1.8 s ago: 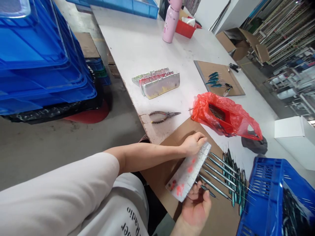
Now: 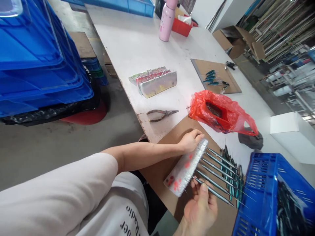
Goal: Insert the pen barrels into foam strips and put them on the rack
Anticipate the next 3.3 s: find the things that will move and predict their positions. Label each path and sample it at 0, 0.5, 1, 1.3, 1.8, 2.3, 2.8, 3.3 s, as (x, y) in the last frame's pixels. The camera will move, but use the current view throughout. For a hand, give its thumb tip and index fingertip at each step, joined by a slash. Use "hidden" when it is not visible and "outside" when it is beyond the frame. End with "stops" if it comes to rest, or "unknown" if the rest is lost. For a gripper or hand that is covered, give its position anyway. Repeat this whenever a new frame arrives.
white foam strip with red spots: (186, 167) (183, 161) (184, 163) (186, 164) stops
metallic teal pen barrel: (215, 193) (212, 183) (213, 185) stops
metallic teal pen barrel: hidden hidden hidden (217, 207) (205, 191) stops
left hand: (203, 135)/(202, 137) (199, 129)/(200, 132) (200, 130)/(200, 133) (201, 132)/(201, 134) stops
right hand: (203, 184)/(203, 183) (223, 180)/(226, 177) (222, 184)/(224, 184) (213, 206)/(213, 203) (201, 190)/(200, 185) (202, 191)/(202, 187) stops

